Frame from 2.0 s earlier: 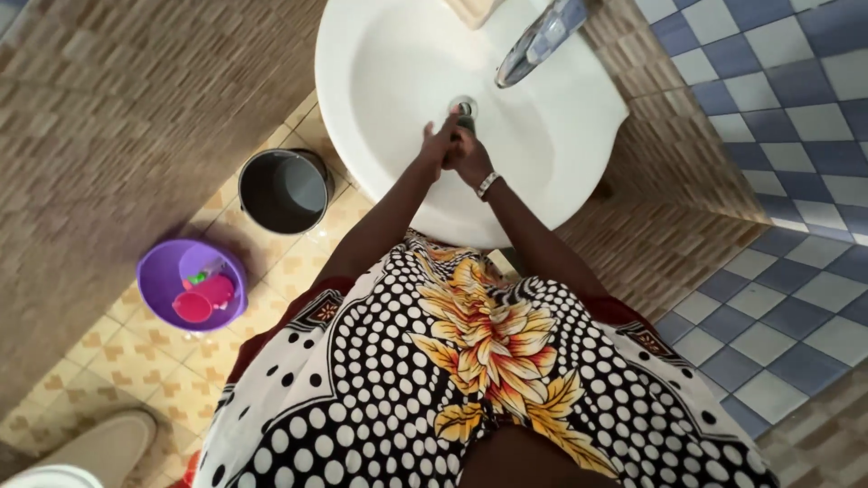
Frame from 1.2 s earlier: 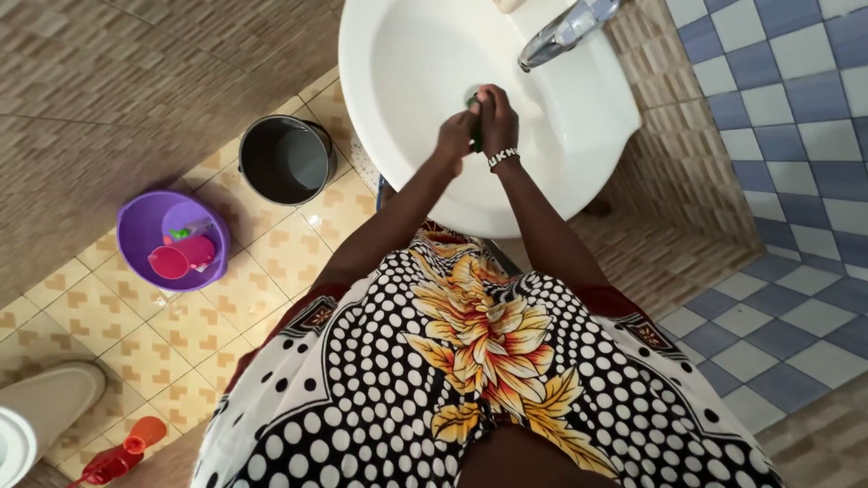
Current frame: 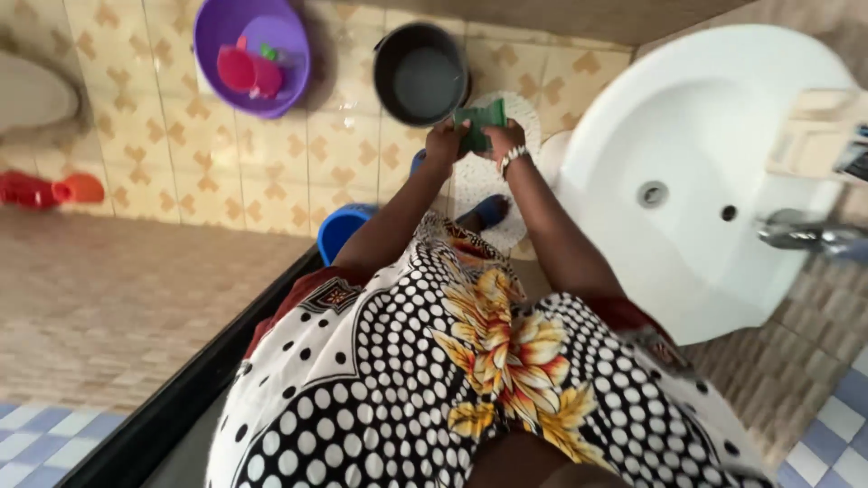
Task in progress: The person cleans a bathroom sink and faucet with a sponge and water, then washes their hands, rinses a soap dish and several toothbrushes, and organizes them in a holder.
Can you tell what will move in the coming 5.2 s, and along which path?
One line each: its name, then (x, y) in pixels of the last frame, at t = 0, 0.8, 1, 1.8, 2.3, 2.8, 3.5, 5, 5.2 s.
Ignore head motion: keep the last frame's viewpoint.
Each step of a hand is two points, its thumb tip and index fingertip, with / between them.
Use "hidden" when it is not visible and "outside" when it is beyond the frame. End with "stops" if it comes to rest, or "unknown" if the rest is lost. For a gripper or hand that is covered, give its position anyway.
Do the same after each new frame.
green scouring sponge: (480, 125) (424, 82) stops
chrome faucet lever: (841, 241) (841, 241) (841, 241) (813, 181) (836, 149) stops
left hand: (469, 115)/(470, 116) (416, 99)/(434, 116) (449, 112)/(462, 97) (625, 152)/(615, 155) (635, 97)/(648, 126) (628, 73)/(641, 110) (616, 115)/(636, 123) (563, 130)/(565, 129) (562, 179)/(565, 168)
right hand: (481, 122)/(486, 113) (458, 101)/(468, 101) (488, 114)/(500, 110) (759, 165)/(780, 174) (659, 160)/(657, 150) (671, 147)/(665, 138) (659, 166)/(658, 152) (635, 157)/(631, 148) (685, 143)/(685, 137)

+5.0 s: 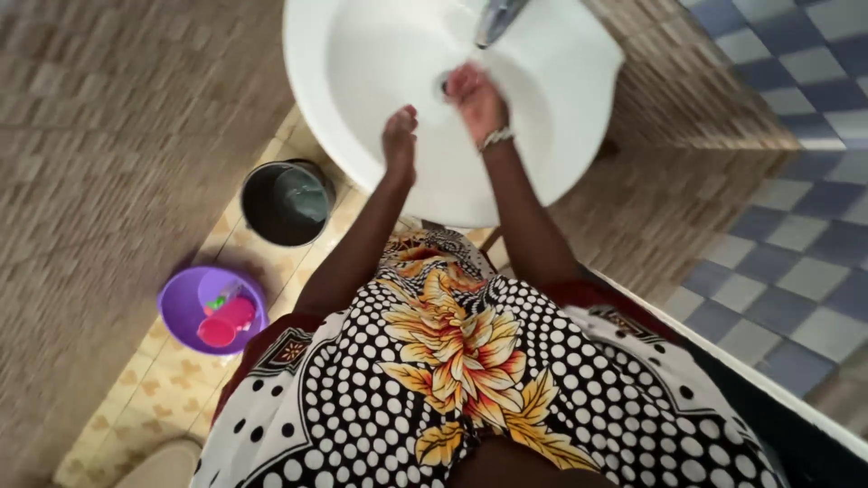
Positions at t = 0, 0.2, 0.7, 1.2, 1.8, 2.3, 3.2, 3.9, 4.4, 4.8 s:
left hand: (407, 111)/(411, 106) (441, 143)/(436, 133) (452, 170)/(426, 146) (320, 63)/(282, 59) (349, 61)/(341, 13) outside (404, 79)/(398, 28) (358, 77)/(320, 37) (346, 57)/(324, 6) (472, 137)/(444, 105)
right hand: (475, 69)/(465, 68) (494, 21)/(488, 20) (481, 129)/(475, 137) (455, 57)/(440, 51) outside (495, 36)/(488, 28) (506, 18)/(503, 16) (487, 18)/(471, 12) outside/(462, 4) (457, 78)/(454, 84)

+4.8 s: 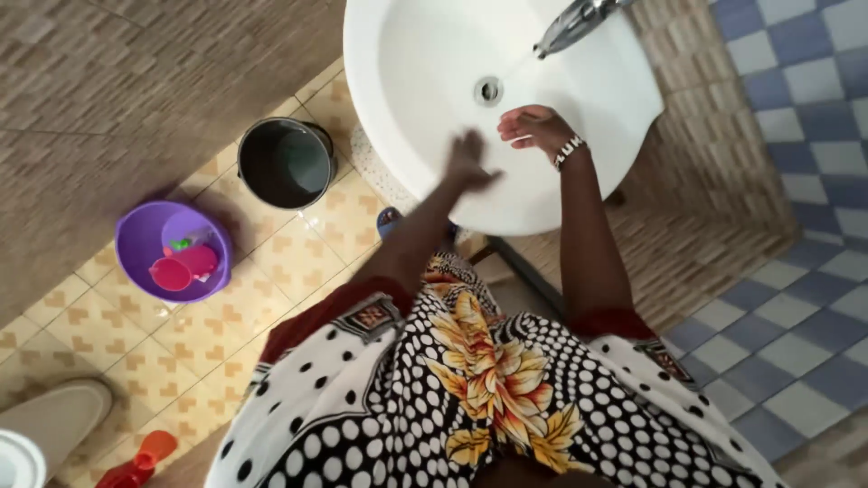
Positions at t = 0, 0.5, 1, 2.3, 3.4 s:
chrome faucet lever: (597, 8) (597, 8) (597, 8) (608, 30) (620, 45)
left hand: (500, 174)/(481, 136) (494, 89)/(505, 79) (489, 65)/(502, 57) (475, 141)/(456, 126) (489, 171)/(490, 143)
right hand: (510, 118)/(504, 122) (521, 34)/(508, 49) (465, 84)/(483, 60) (614, 54)/(625, 9) (513, 174)/(511, 158)

